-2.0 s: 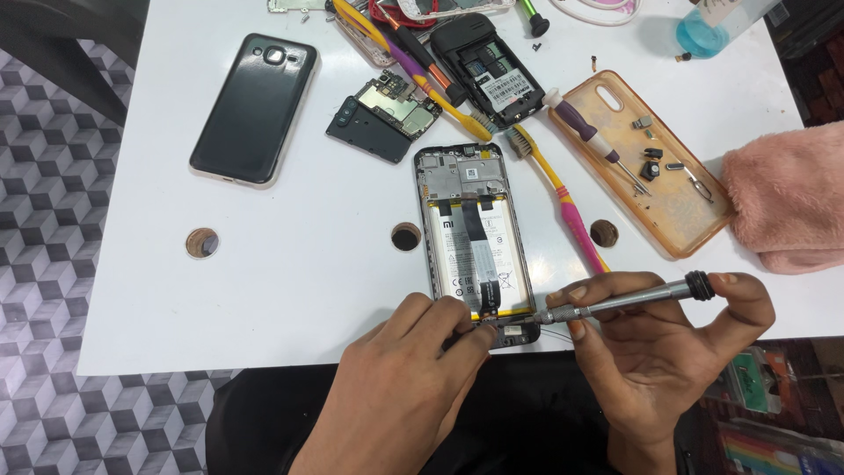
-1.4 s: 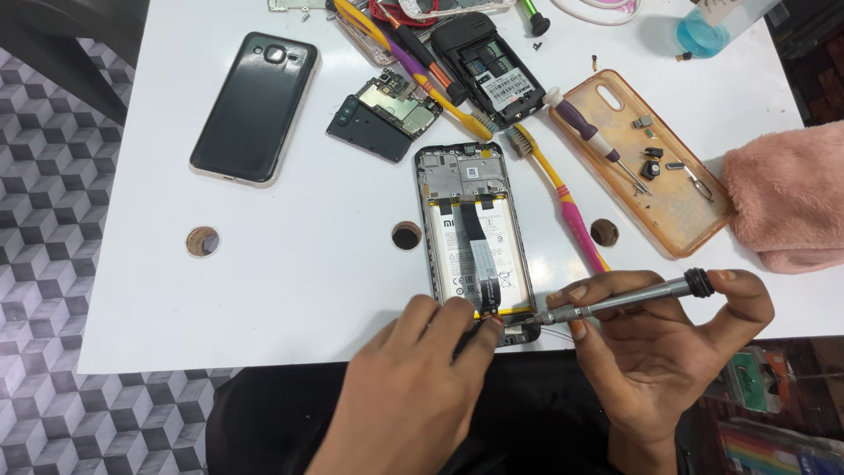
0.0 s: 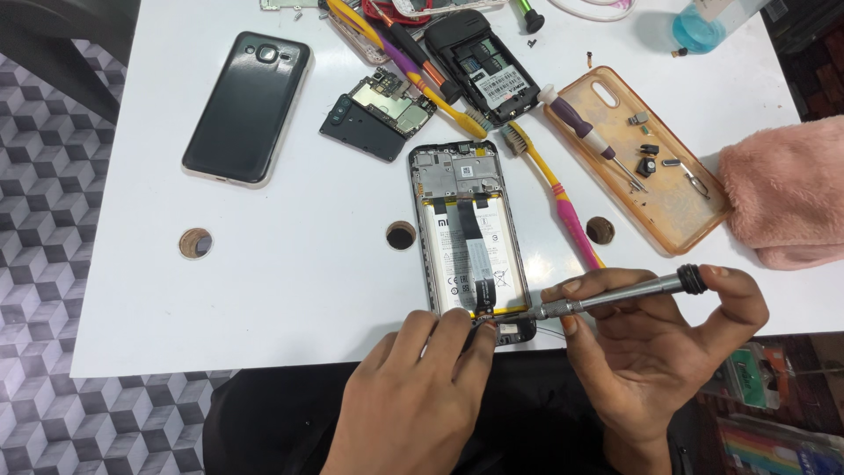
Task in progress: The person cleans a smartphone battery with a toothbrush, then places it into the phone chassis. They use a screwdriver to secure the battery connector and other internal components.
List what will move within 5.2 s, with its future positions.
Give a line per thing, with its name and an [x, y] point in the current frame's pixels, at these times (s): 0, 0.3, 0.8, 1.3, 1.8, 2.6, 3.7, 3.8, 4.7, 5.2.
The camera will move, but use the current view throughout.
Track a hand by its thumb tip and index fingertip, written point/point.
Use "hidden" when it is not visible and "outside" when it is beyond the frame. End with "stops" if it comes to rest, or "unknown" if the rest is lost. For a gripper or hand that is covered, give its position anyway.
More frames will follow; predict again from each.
silver precision screwdriver: [612, 296] [611, 297] [614, 297] [611, 310] [561, 325] [575, 322] [565, 357] [578, 343] [796, 234] [768, 222]
left hand: [472, 362]/[479, 330] [473, 361]/[483, 329] [474, 361]/[481, 329] [467, 361]/[472, 334] [450, 364]/[457, 340] [449, 367]/[459, 335] [453, 366]/[462, 331] [451, 366]/[461, 333] [454, 368]/[460, 346] [441, 374]/[460, 340]
right hand: [568, 313]/[683, 260] [565, 309]/[677, 257] [571, 312]/[690, 266] [572, 325]/[689, 282] [527, 343]/[589, 303] [531, 323]/[618, 288] [582, 349]/[553, 325] [584, 353]/[548, 330] [774, 230]/[785, 229] [723, 236]/[826, 218]

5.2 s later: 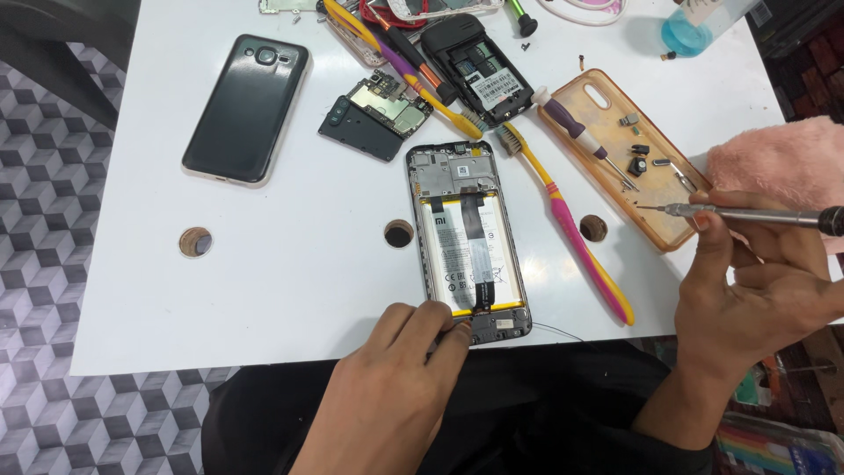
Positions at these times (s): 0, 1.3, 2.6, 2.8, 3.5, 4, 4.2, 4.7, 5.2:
silver precision screwdriver: [752, 215] [583, 276] [551, 290] [559, 286] [576, 274] stops
left hand: [439, 366]/[457, 333] [454, 357]/[442, 344] [407, 339]/[434, 296] [434, 343]/[441, 305] [455, 346]/[459, 314] [453, 350]/[456, 326] [459, 351]/[455, 325] [457, 353]/[457, 331] [450, 355]/[454, 329]
right hand: [709, 230]/[806, 210] [561, 287]/[660, 245] [527, 301]/[624, 258] [536, 294]/[634, 256] [557, 282]/[653, 239] [560, 279]/[652, 244] [560, 278]/[652, 246] [561, 278]/[655, 244] [559, 280]/[657, 241]

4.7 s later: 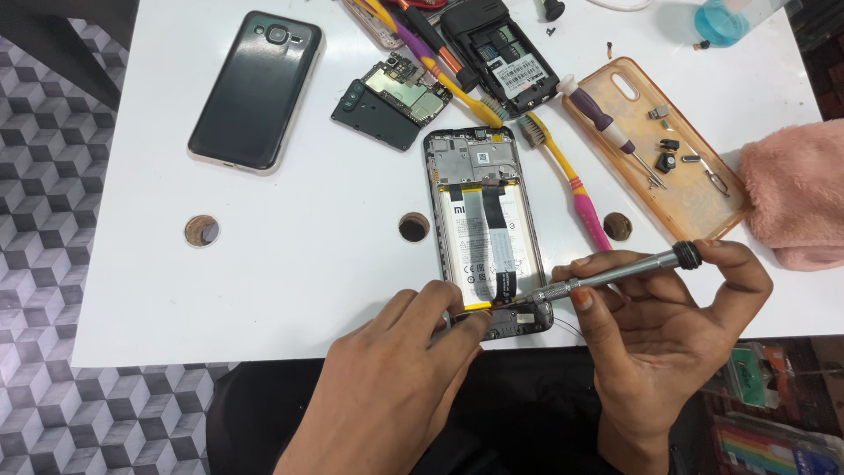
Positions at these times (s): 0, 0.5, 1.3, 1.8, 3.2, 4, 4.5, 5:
silver precision screwdriver: [607, 277] [605, 278] [609, 279] [588, 320] [770, 322] [605, 322] [571, 338] [598, 327]
opened smartphone with white battery: [484, 231] [484, 231] [484, 231] [484, 231] [484, 233] [477, 231] [454, 234] [419, 217]
left hand: [471, 355]/[471, 332] [464, 357]/[468, 330] [465, 363]/[466, 331] [465, 363]/[459, 316] [505, 366]/[499, 268] [511, 308]/[501, 218] [421, 313]/[418, 232] [427, 287]/[410, 213]
right hand: [584, 280]/[691, 249] [582, 283]/[693, 245] [584, 283]/[696, 247] [560, 330]/[650, 303] [735, 335]/[816, 320] [586, 374]/[584, 341] [546, 393]/[544, 349] [565, 375]/[567, 332]

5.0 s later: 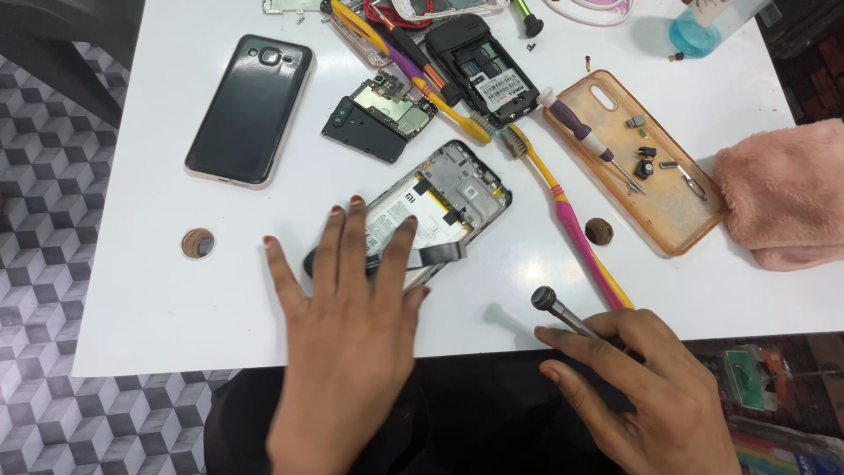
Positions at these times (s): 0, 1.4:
silver precision screwdriver: [580, 326] [444, 138]
opened smartphone with white battery: [411, 227] [388, 238]
left hand: [419, 291]/[402, 223] [369, 308]/[380, 232]
right hand: [552, 372]/[552, 331] [455, 148]/[449, 121]

